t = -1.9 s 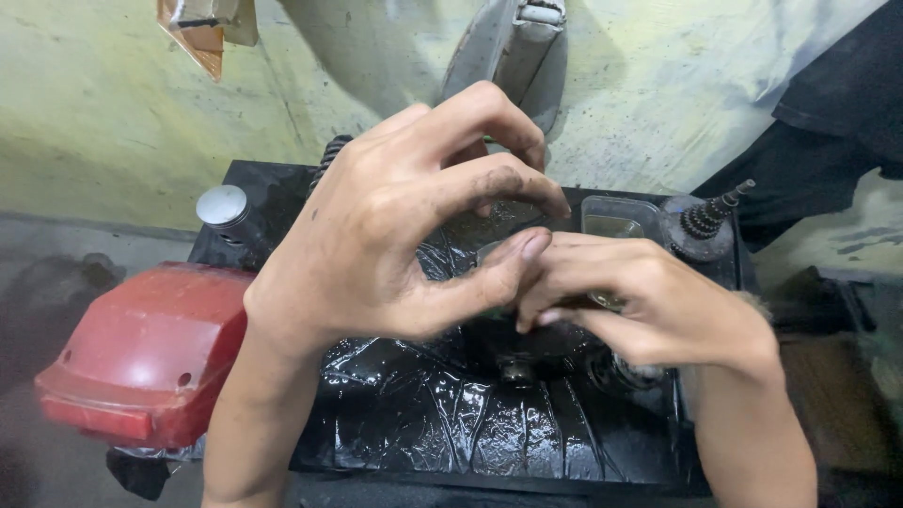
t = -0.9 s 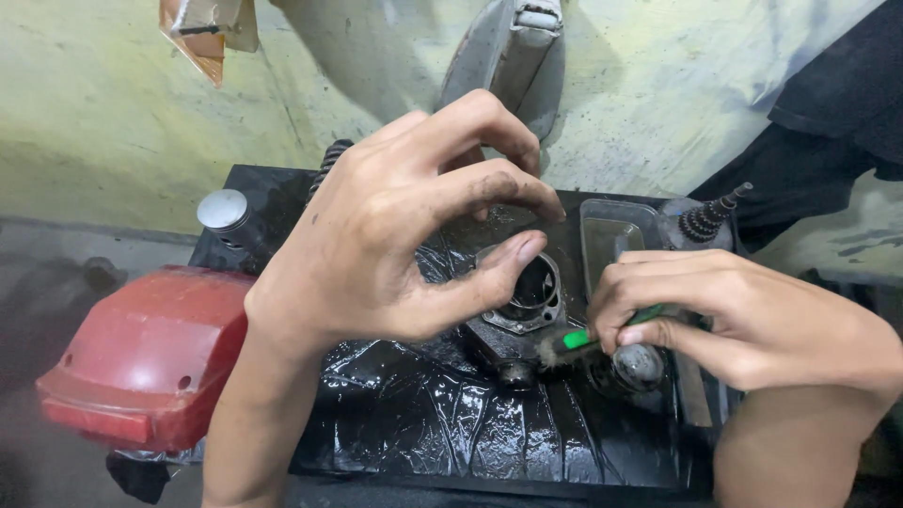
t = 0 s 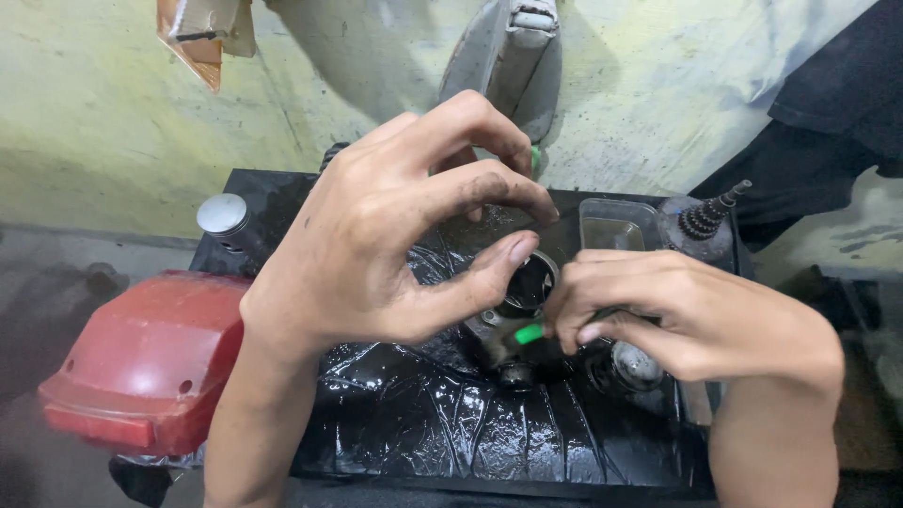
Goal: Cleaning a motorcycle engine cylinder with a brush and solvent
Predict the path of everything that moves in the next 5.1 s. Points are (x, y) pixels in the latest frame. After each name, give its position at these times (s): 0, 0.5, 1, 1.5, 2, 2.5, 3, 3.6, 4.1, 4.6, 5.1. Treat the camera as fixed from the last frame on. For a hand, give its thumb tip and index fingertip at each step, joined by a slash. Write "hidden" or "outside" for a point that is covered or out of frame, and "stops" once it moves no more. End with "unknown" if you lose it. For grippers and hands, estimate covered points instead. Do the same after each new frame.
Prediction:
green-handled paintbrush: (533, 333) (567, 323) (586, 228) (529, 247) (539, 259) (507, 271) (503, 259) (501, 273) (509, 267) (517, 314) (533, 321)
right hand: (581, 331)/(571, 350) (610, 315)/(596, 336) (611, 199)/(598, 206) (526, 269)/(491, 240) (526, 275)/(511, 249) (520, 304)/(524, 289) (506, 308)/(508, 282) (521, 301)/(522, 287) (522, 314)/(531, 301) (563, 352)/(561, 344) (589, 353)/(581, 347)

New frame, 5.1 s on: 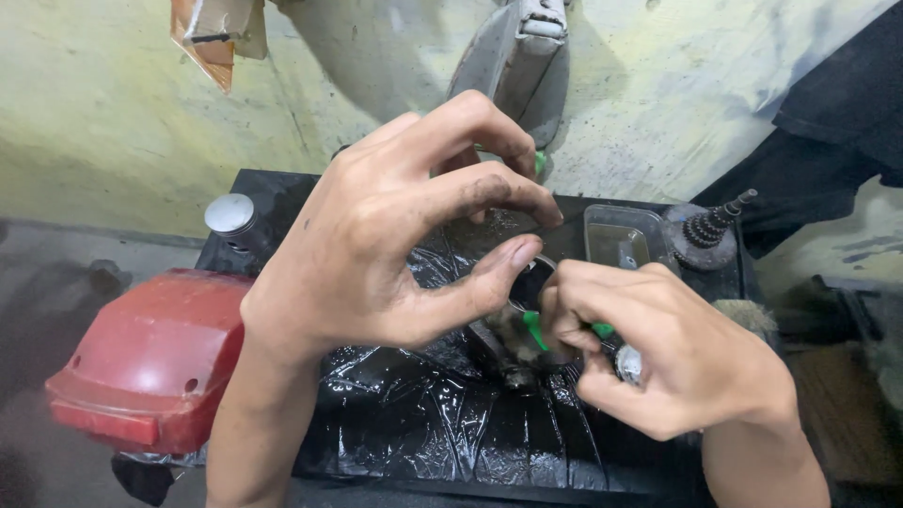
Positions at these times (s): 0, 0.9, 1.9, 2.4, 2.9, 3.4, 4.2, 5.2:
green-handled paintbrush: (539, 326) (515, 315) (503, 269) (510, 303) (512, 275) (535, 259) (568, 236) (599, 306)
right hand: (594, 359)/(587, 352) (564, 341)/(554, 323) (538, 305)/(548, 290) (549, 312)/(550, 292) (526, 331)/(525, 310) (544, 271)/(551, 234) (594, 224)/(588, 216) (613, 266)/(599, 268)

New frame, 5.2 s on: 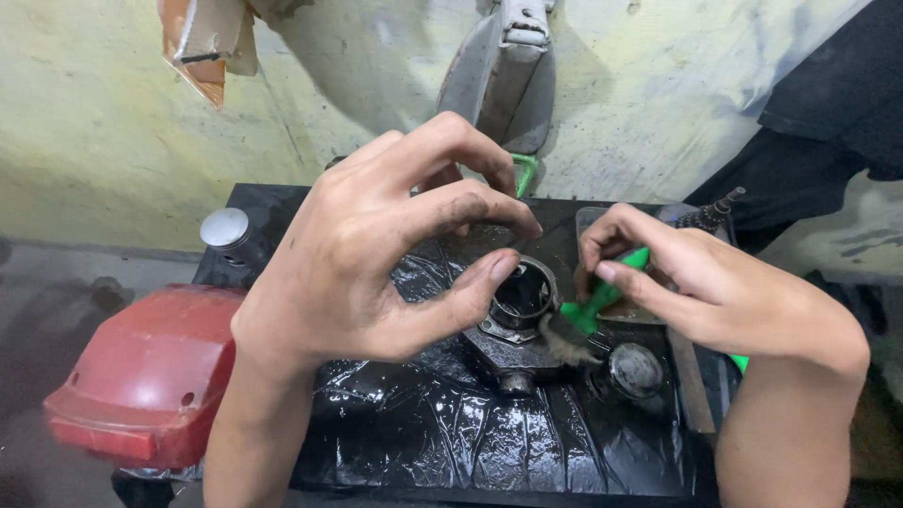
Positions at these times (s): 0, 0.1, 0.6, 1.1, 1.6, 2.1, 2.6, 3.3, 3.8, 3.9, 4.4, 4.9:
green-handled paintbrush: (590, 309) (568, 321) (596, 314) (589, 317) (578, 320) (573, 314) (585, 309) (599, 305) (594, 306) (608, 276) (615, 266) (612, 286)
right hand: (601, 269)/(588, 272) (592, 279)/(575, 283) (604, 260)/(588, 263) (586, 261)/(567, 259) (586, 263)/(565, 257) (571, 269)/(552, 267) (584, 264)/(567, 254) (603, 250)/(582, 251) (597, 258)/(578, 253) (602, 236)/(592, 230) (610, 226)/(602, 215) (604, 244)/(599, 235)

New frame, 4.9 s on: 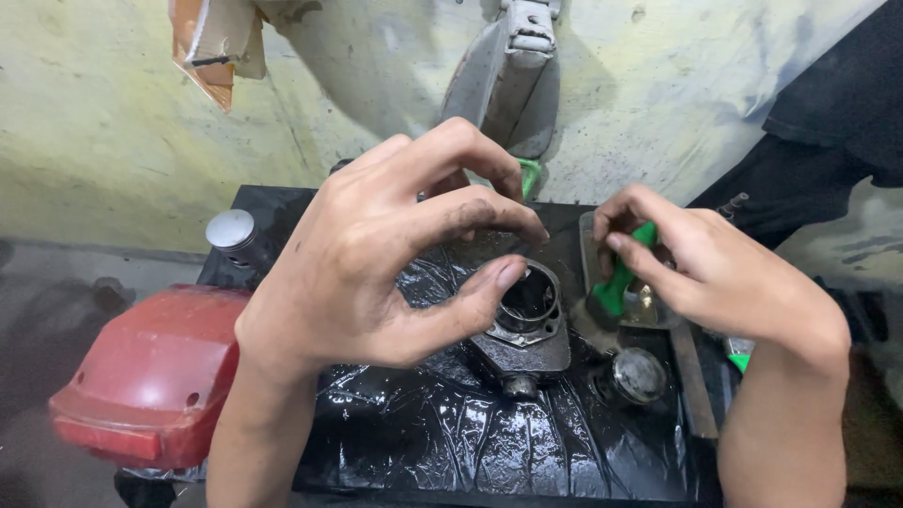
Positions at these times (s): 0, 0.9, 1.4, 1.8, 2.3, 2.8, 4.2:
green-handled paintbrush: (615, 286) (514, 307) (515, 254) (518, 306) (537, 304) (521, 289) (515, 307)
right hand: (608, 245)/(602, 236) (512, 289)/(508, 246) (503, 267)/(496, 227) (520, 283)/(523, 261) (545, 282)/(543, 265) (537, 285)/(528, 261) (518, 299)/(494, 248)

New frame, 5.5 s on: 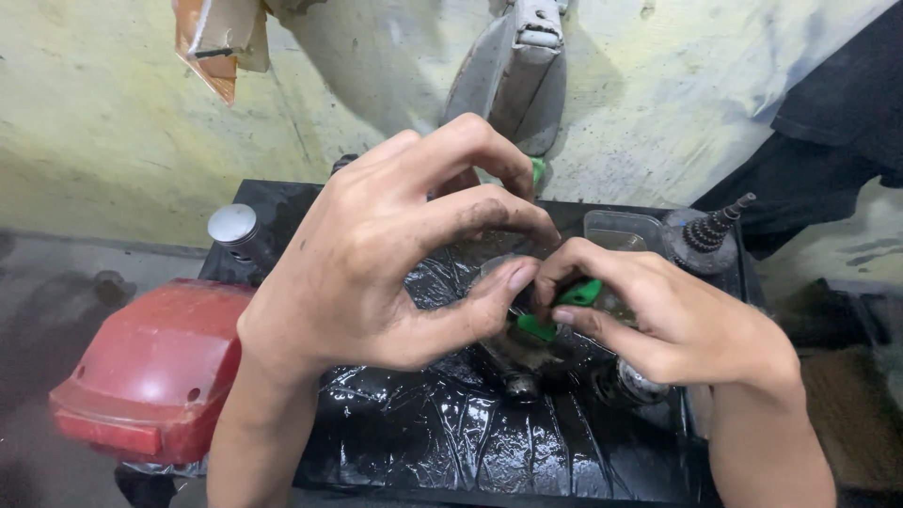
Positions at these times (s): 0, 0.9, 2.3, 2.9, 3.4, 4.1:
green-handled paintbrush: (543, 323) (512, 333) (517, 301) (489, 263) (518, 254) (558, 313)
left hand: (532, 262)/(539, 230) (527, 261)/(534, 236) (520, 265)/(528, 227) (513, 263)/(523, 231) (523, 261)/(527, 232) (527, 267)/(535, 232)
right hand: (562, 315)/(547, 304) (520, 318)/(507, 294) (527, 265)/(551, 258) (502, 262)/(525, 247) (511, 263)/(502, 222) (541, 292)/(540, 263)

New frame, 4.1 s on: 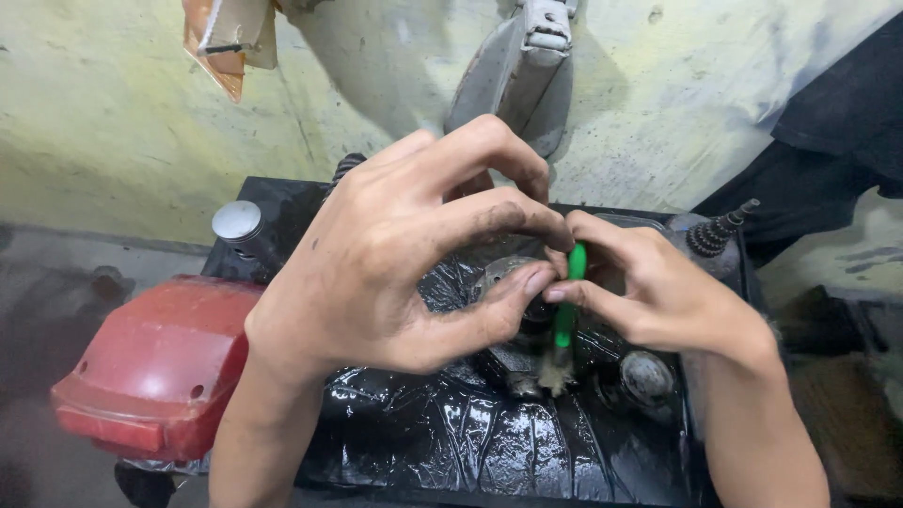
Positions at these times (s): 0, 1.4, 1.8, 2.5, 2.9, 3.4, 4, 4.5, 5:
green-handled paintbrush: (566, 316) (501, 270) (500, 251) (516, 243) (565, 217) (590, 234) (608, 253) (602, 232) (617, 264)
left hand: (546, 269)/(553, 234) (528, 268)/(545, 231) (531, 266)/(543, 231) (532, 278)/(526, 239) (535, 292)/(529, 250) (534, 304)/(553, 263) (547, 294)/(565, 260) (546, 289)/(569, 259) (544, 285)/(566, 256)
right hand: (549, 294)/(548, 266) (515, 262)/(506, 228) (514, 256)/(505, 233) (544, 242)/(539, 207) (571, 210)/(565, 194) (592, 204)/(587, 197) (605, 210)/(595, 196) (610, 200)/(603, 181) (605, 218)/(589, 202)

